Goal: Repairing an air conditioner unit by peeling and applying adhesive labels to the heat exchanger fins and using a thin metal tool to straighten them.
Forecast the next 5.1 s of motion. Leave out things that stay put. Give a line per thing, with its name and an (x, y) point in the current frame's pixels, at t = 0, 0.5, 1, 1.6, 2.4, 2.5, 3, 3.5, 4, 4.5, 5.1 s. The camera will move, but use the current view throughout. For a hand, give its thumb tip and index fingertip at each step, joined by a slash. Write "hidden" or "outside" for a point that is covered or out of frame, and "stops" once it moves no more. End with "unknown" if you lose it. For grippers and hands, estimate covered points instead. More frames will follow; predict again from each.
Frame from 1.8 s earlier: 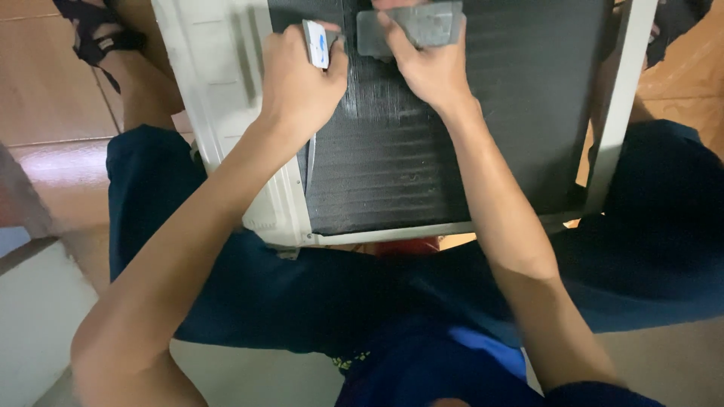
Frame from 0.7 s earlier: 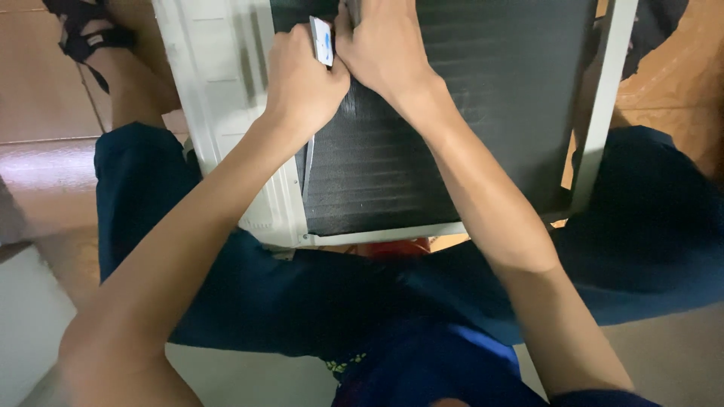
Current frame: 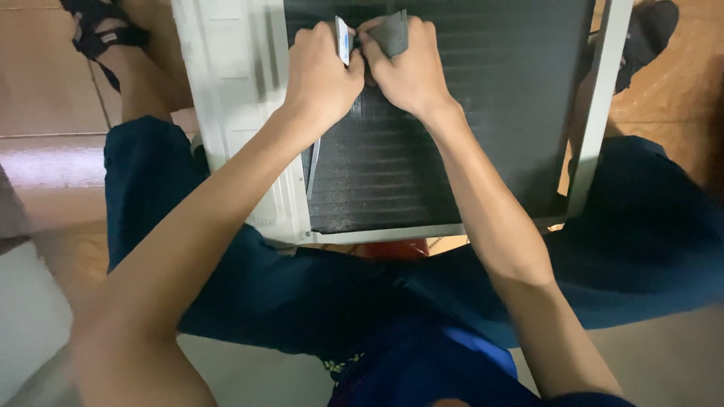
flat metal scraper with white and blue label: (344, 44) (353, 51) (362, 30) (317, 41) (386, 44) (383, 57) (394, 75) outside (401, 6) outside outside
plain gray metal scraper: (385, 35) (413, 42) outside (602, 26) (534, 22) (540, 16) (533, 22) outside outside (519, 14) (510, 32)
left hand: (353, 54)/(347, 41) (356, 60)/(351, 64) (379, 33)/(375, 11) (338, 25)/(322, 48) (389, 60)/(391, 10) (389, 61)/(395, 13) (389, 67)/(394, 53) outside (387, 23)/outside (383, 13)/outside outside
right hand: (365, 36)/(358, 32) (392, 38)/(382, 30) outside (577, 32)/(578, 25) (515, 37)/(528, 40) (516, 34)/(530, 35) (524, 34)/(528, 23) outside outside (503, 41)/(528, 5) (496, 49)/(519, 53)

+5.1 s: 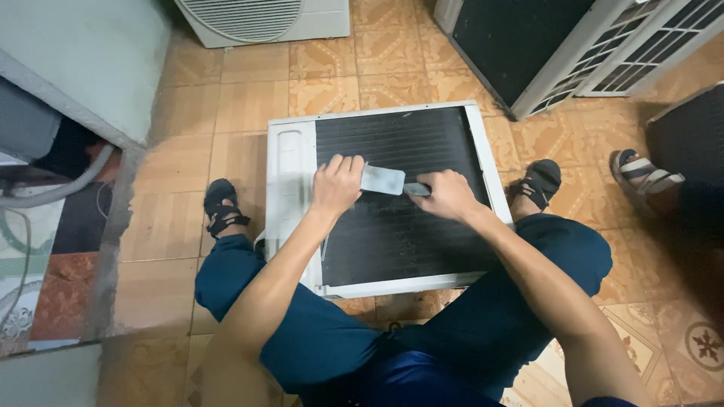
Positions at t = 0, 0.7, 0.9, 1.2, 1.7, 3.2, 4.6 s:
plain gray metal scraper: (420, 189) (411, 200) (416, 188) (418, 174) (418, 173) (426, 168) (408, 178)
left hand: (359, 168)/(356, 167) (357, 157)/(355, 165) (353, 162)/(354, 163) (361, 181)/(356, 162) (357, 180)/(353, 161) (367, 161)/(374, 173) (384, 179)/(371, 176)
right hand: (416, 197)/(429, 197) (408, 209)/(420, 206) (408, 199)/(422, 194) (425, 193)/(424, 164) (426, 189)/(422, 159) (420, 165)/(419, 162) (406, 183)/(409, 166)

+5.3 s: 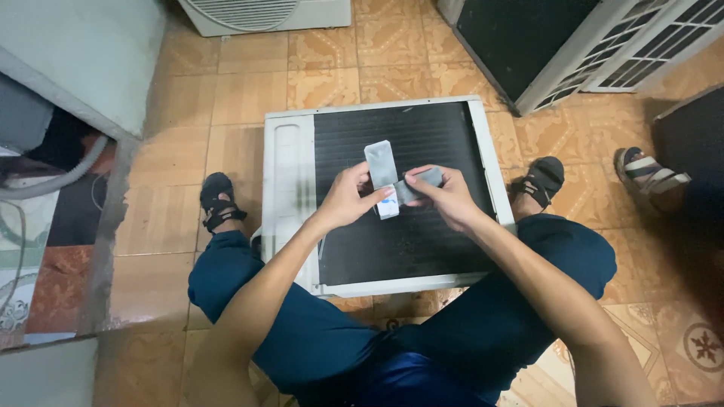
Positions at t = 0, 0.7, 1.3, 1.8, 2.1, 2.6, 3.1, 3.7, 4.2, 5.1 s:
flat metal scraper with white and blue label: (384, 180) (385, 179) (369, 174) (365, 173) (368, 175) (343, 158) (345, 163) (350, 164) (354, 164) (358, 162)
plain gray metal scraper: (416, 184) (418, 185) (397, 182) (394, 181) (394, 186) (410, 154) (388, 173) (390, 167) (398, 169) (398, 161)
left hand: (391, 193)/(387, 177) (395, 196)/(386, 185) (387, 183)/(379, 172) (384, 179)/(377, 168) (384, 175)/(375, 174) (351, 147)/(360, 156) (339, 144)/(352, 165) (345, 148)/(358, 165) (348, 155)/(358, 167) (383, 175)/(364, 146)
right hand: (407, 179)/(407, 176) (407, 175)/(408, 174) (408, 172)/(404, 163) (404, 194)/(403, 157) (407, 193)/(403, 166) (417, 181)/(424, 151) (413, 189)/(411, 172) (410, 184)/(409, 168) (406, 189)/(409, 167) (406, 187)/(415, 160)

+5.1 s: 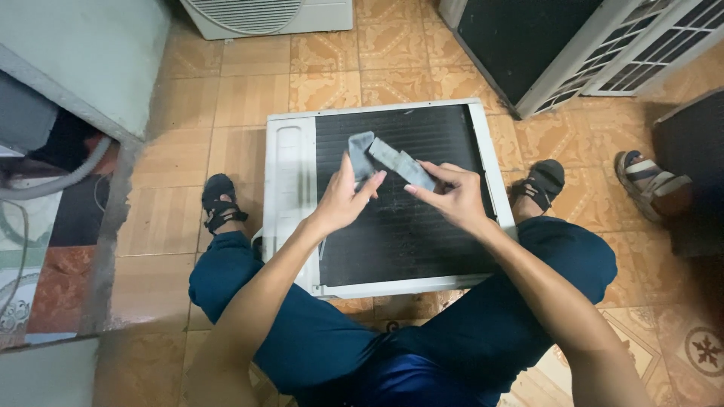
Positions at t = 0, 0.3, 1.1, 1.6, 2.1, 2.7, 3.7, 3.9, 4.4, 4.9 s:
flat metal scraper with white and blue label: (362, 165) (353, 159) (352, 170) (351, 167) (354, 164) (350, 167) (359, 172) (360, 172) (364, 173) (337, 163)
plain gray metal scraper: (402, 164) (395, 173) (399, 171) (400, 170) (396, 171) (401, 168) (406, 159) (403, 163) (433, 140) (445, 158)
left hand: (386, 177)/(368, 149) (389, 178)/(355, 141) (387, 167)/(356, 178) (381, 168)/(347, 181) (381, 168)/(341, 149) (374, 165)/(353, 186) (390, 181)/(368, 173) (389, 183)/(369, 172) (386, 178)/(367, 187) (354, 161)/(341, 186)
right hand: (409, 190)/(418, 163) (405, 196)/(414, 167) (409, 193)/(420, 166) (410, 192)/(421, 165) (408, 194)/(419, 165) (411, 190)/(426, 161) (417, 179)/(430, 154) (414, 179)/(428, 158) (430, 155)/(447, 167) (434, 155)/(448, 165)

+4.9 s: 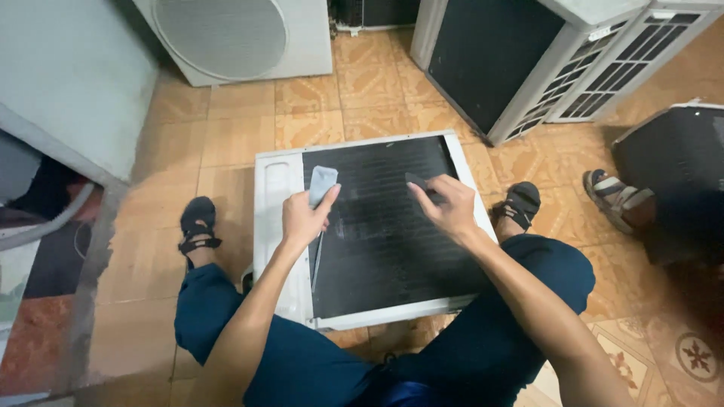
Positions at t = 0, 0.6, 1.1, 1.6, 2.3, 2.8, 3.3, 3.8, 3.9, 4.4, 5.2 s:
flat metal scraper with white and blue label: (321, 194) (359, 216) (351, 220) (348, 212) (331, 229) (343, 219) (348, 218) (355, 227) (361, 236) (364, 228) (346, 215)
plain gray metal scraper: (423, 187) (417, 190) (416, 196) (415, 197) (408, 205) (406, 204) (414, 207) (433, 215) (435, 216) (447, 221) (429, 212)
left hand: (338, 192)/(326, 216) (358, 225)/(353, 211) (353, 227)/(349, 212) (352, 221)/(347, 209) (330, 239)/(327, 229) (341, 227)/(338, 216) (347, 229)/(344, 217) (359, 238)/(355, 237) (364, 251)/(360, 245) (359, 240)/(357, 227) (349, 237)/(344, 239)
right hand: (412, 184)/(426, 193) (410, 191)/(421, 199) (409, 194)/(422, 202) (418, 181)/(421, 192) (404, 195)/(415, 202) (403, 197)/(413, 205) (411, 185)/(416, 202) (424, 192)/(422, 189) (424, 196)/(421, 189) (433, 207)/(437, 204) (416, 225)/(433, 236)

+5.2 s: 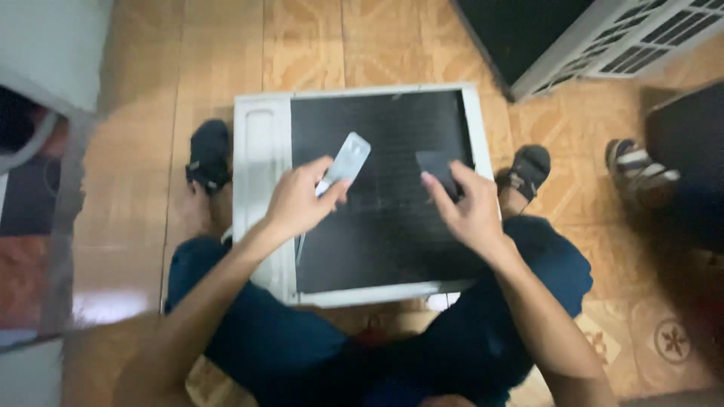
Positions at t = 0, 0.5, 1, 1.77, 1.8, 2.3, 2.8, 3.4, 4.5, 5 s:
flat metal scraper with white and blue label: (342, 170) (381, 250) (480, 259) (416, 190) (421, 192) (465, 229) (415, 247) (367, 216) (347, 212) (345, 222)
plain gray metal scraper: (438, 175) (402, 233) (501, 246) (426, 170) (429, 174) (473, 219) (438, 232) (431, 232) (399, 220) (418, 242)
left hand: (344, 196)/(339, 197) (346, 255)/(342, 249) (82, 400)/(71, 394) (62, 205)/(63, 200) (64, 203)/(68, 200) (124, 272)/(101, 242) (234, 254)/(230, 229) (379, 232)/(377, 224) (337, 188)/(369, 202) (351, 194)/(364, 197)
right hand: (421, 189)/(439, 203) (382, 217)/(382, 228) (483, 248)/(473, 239) (412, 188)/(408, 178) (418, 192)/(414, 182) (461, 235)/(461, 227) (437, 225)/(416, 206) (432, 220)/(412, 221) (416, 230)/(411, 213) (429, 251)/(423, 229)

